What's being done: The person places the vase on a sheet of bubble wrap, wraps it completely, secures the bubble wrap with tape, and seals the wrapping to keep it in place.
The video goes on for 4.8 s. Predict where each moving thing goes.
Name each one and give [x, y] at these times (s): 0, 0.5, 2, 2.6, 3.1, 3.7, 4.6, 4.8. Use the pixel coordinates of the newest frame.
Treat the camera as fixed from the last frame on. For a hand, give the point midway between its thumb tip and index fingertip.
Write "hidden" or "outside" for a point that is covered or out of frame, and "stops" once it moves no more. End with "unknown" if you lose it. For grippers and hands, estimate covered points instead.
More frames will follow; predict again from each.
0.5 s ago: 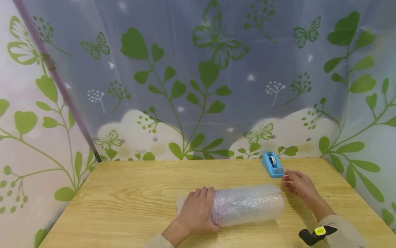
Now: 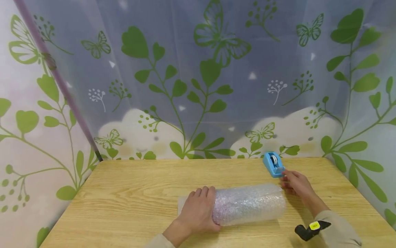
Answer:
right hand: [280, 170] [281, 170] [277, 170] [277, 171] [278, 171] [277, 174] [276, 165] [272, 164]

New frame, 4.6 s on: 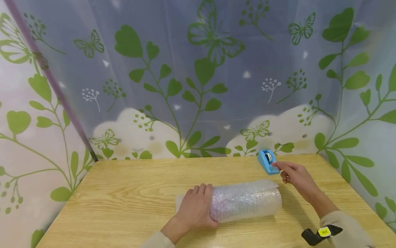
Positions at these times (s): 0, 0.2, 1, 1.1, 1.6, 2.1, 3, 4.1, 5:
strip of clear tape: [273, 165] [267, 164] [224, 198] [219, 204] [214, 205] [215, 203] [215, 202] [218, 199] hidden
right hand: [271, 162] [266, 161] [227, 192] [222, 197] [216, 202] [216, 202] [214, 200] [216, 194] [215, 201]

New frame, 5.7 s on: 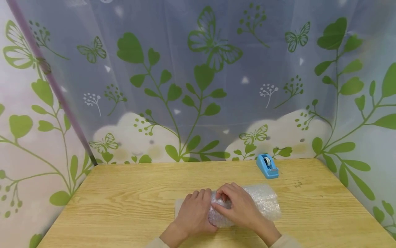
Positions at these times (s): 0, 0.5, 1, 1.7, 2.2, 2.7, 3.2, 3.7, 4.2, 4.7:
left hand: [212, 206] [212, 205] [214, 204] [213, 206] [213, 206] [213, 204] [213, 202] [214, 198] [212, 178] [218, 185]
right hand: [214, 198] [215, 193] [217, 190] [217, 190] [215, 199] [216, 199] [220, 202] [221, 199] [229, 200] [233, 212]

